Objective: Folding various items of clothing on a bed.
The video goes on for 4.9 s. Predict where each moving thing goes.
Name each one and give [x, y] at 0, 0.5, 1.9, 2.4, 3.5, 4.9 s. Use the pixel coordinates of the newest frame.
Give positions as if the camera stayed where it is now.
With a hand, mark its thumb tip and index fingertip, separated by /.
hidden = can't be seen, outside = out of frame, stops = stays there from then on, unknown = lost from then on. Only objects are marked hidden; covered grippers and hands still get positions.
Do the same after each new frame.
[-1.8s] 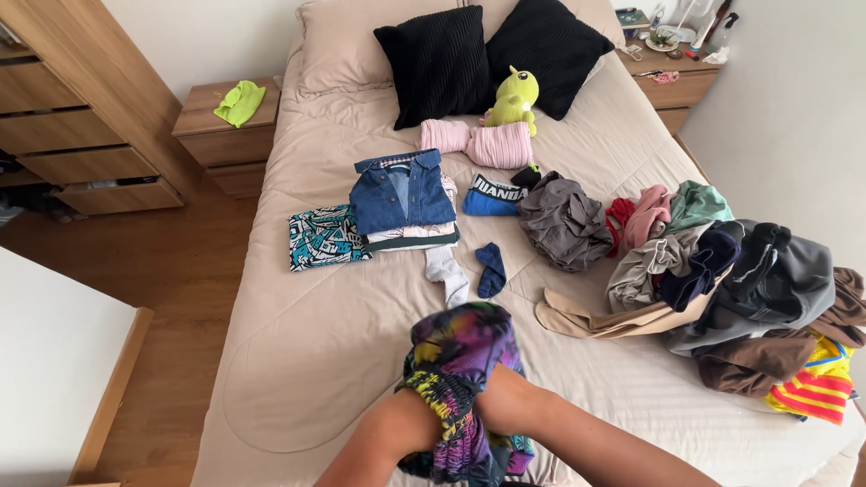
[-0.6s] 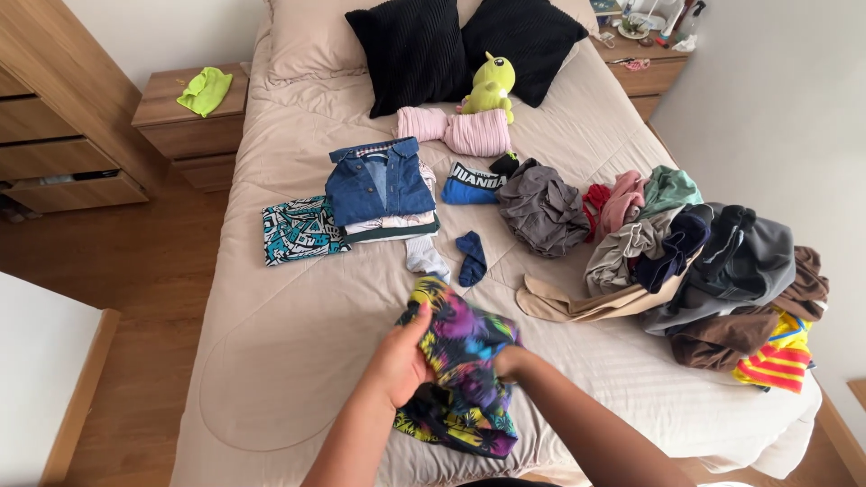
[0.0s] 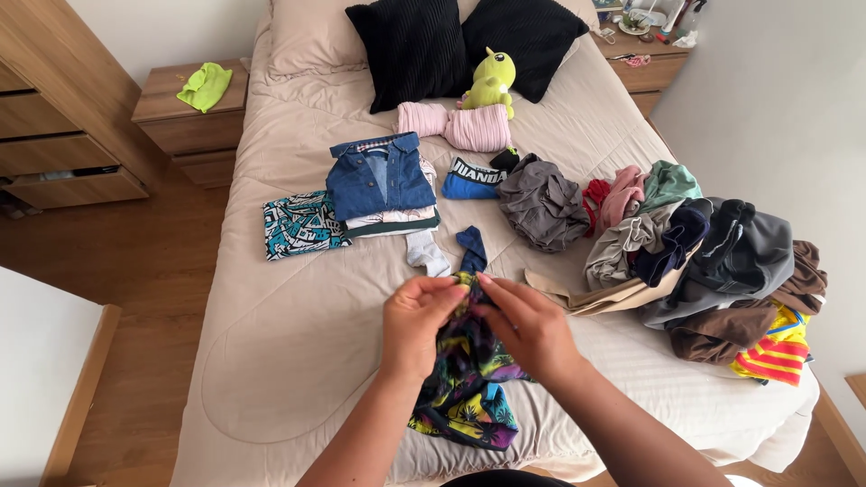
multicolored palm-print shorts: [463, 372] [485, 344] [467, 319] [491, 292] [549, 255] [475, 293]
left hand: [461, 295]/[459, 287] [474, 353]/[446, 284] [453, 265]/[467, 267] [401, 337]/[396, 330] [312, 302]/[380, 292] [341, 342]/[328, 314]
right hand: [482, 321]/[480, 276] [523, 273]/[517, 254] [462, 255]/[446, 231] [549, 209]/[537, 181] [719, 186]/[688, 170] [606, 197]/[592, 176]

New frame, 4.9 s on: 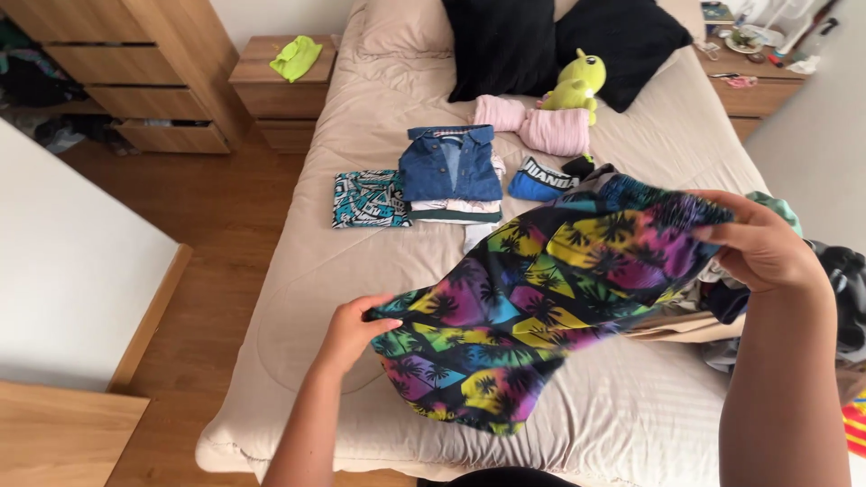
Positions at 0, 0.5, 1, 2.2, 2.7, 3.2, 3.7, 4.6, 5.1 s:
multicolored palm-print shorts: [534, 298] [399, 222] [433, 317] [426, 325] [436, 307] [442, 303] [444, 300] [477, 292] [488, 313]
left hand: [394, 320]/[386, 291] [230, 284]/[231, 269] [359, 405]/[353, 389] [320, 380]/[302, 390] [314, 317]/[324, 323] [408, 301]/[394, 292] [369, 295]/[347, 286] [481, 332]/[468, 319] [429, 303]/[426, 314]
right hand: [704, 222]/[691, 197] [563, 198]/[573, 199] [560, 305]/[566, 314] [509, 325]/[533, 307] [533, 353]/[523, 315] [542, 356]/[534, 342] [465, 348]/[469, 323] [451, 366]/[458, 346] [431, 356]/[456, 313]

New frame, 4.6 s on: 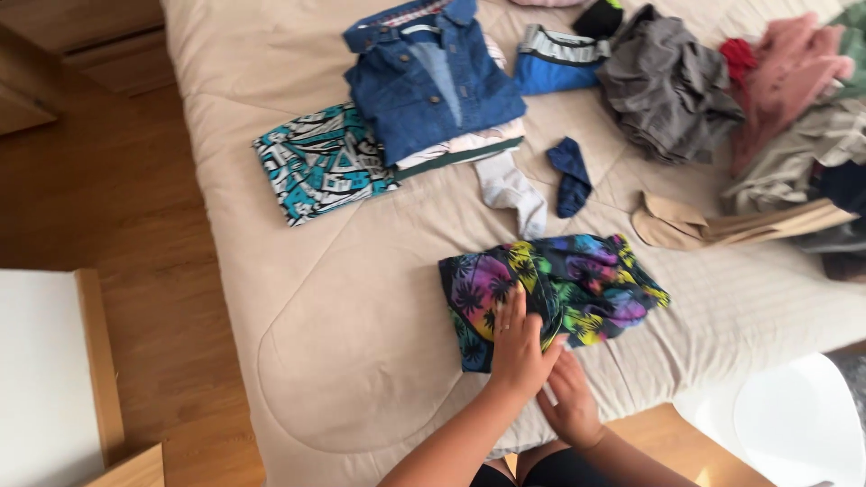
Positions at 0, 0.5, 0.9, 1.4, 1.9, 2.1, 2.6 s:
multicolored palm-print shorts: [548, 295] [550, 298] [634, 267] [625, 262] [479, 309] [476, 309] [330, 169]
left hand: [562, 336]/[538, 323] [463, 299]/[459, 309] [638, 332]/[650, 274] [599, 313]/[635, 292] [427, 357]/[435, 349] [415, 343]/[412, 335] [276, 186]/[282, 196]
right hand: [536, 387]/[538, 363] [498, 374]/[511, 311] [629, 306]/[610, 306] [692, 299]/[669, 292] [501, 356]/[501, 304] [521, 329]/[550, 301] [372, 179]/[389, 161]

